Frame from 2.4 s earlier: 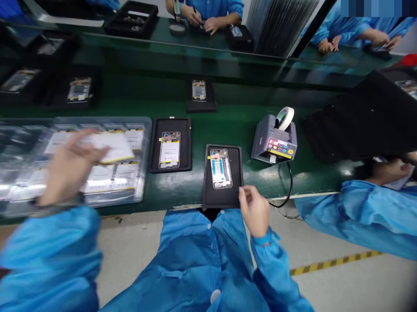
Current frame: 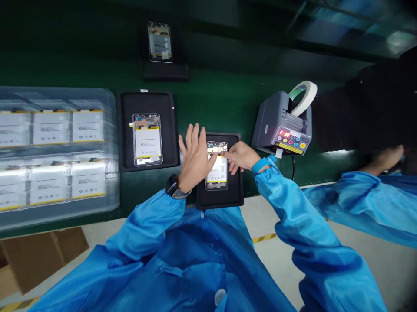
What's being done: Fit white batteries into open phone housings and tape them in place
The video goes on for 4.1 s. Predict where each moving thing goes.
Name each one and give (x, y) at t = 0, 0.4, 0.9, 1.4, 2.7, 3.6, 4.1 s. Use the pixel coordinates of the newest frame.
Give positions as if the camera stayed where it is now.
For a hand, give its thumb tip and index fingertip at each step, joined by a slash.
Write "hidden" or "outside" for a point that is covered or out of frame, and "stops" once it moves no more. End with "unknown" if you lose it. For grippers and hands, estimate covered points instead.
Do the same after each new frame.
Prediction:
piece of white tape: (279, 153) (279, 153) (279, 153) (276, 165) (227, 185) (222, 184) (222, 183)
left hand: (215, 152)/(206, 128) (215, 153)/(202, 128) (214, 153)/(203, 127) (215, 153)/(204, 130) (216, 155)/(206, 130) (214, 168)/(206, 137) (215, 171)/(207, 139)
right hand: (220, 154)/(227, 162) (215, 154)/(224, 162) (215, 155)/(227, 164) (284, 152)/(284, 161) (231, 185)/(229, 189) (223, 183)/(223, 187) (236, 179)/(243, 176)

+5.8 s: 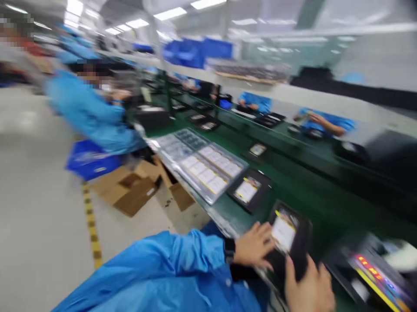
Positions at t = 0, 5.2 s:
left hand: (267, 269)/(276, 241) (197, 141)/(194, 139)
right hand: (291, 261)/(304, 256) (277, 278)/(289, 291)

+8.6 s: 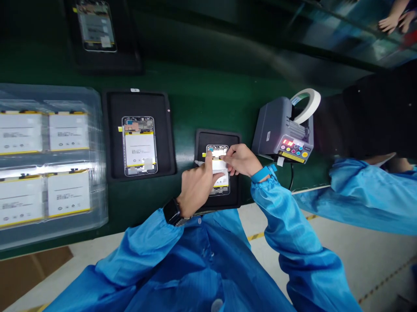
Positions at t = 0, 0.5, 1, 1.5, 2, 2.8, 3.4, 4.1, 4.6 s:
piece of white tape: (280, 161) (280, 161) (280, 161) (280, 161) (280, 161) (280, 161) (281, 162) (262, 180) (225, 189)
left hand: (220, 174)/(209, 151) (219, 173)/(208, 152) (218, 168)/(208, 149) (215, 156)/(208, 137) (214, 156)/(208, 135) (217, 149)/(206, 134) (215, 160)/(207, 139) unknown
right hand: (218, 159)/(227, 160) (217, 159)/(227, 159) (217, 159)/(227, 159) (219, 158)/(227, 157) (218, 158)/(226, 158) (351, 157)/(353, 166) (280, 160)/(283, 169) (263, 182)/(262, 183) (226, 187)/(225, 192)

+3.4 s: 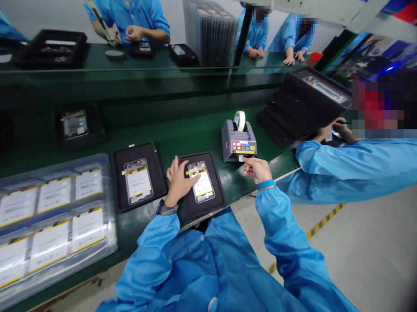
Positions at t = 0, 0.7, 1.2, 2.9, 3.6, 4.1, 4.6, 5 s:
open phone housing: (201, 182) (201, 182) (201, 182) (201, 182) (201, 182) (201, 182) (198, 185) (193, 203)
white battery: (202, 184) (202, 184) (202, 184) (202, 184) (202, 184) (202, 184) (199, 188) (194, 207)
piece of white tape: (241, 159) (233, 176) (209, 194) hidden hidden hidden hidden (201, 223)
right hand: (240, 157)/(245, 163) (233, 176)/(235, 178) (210, 192)/(210, 197) (201, 192)/(211, 175) (206, 194)/(212, 181) (208, 196)/(211, 182) (210, 186)/(210, 178) (202, 201)/(204, 196)

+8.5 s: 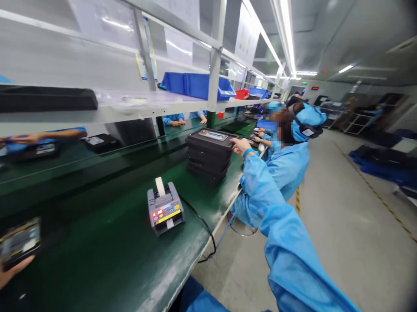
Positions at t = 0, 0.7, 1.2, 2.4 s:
black tray: (212, 139) (195, 145) (151, 278) (136, 293)
open phone housing: (212, 135) (197, 138) (145, 270) (135, 280)
right hand: (233, 137)/(231, 144) (228, 159)/(233, 160) outside/(172, 304) (143, 311)/(146, 279)

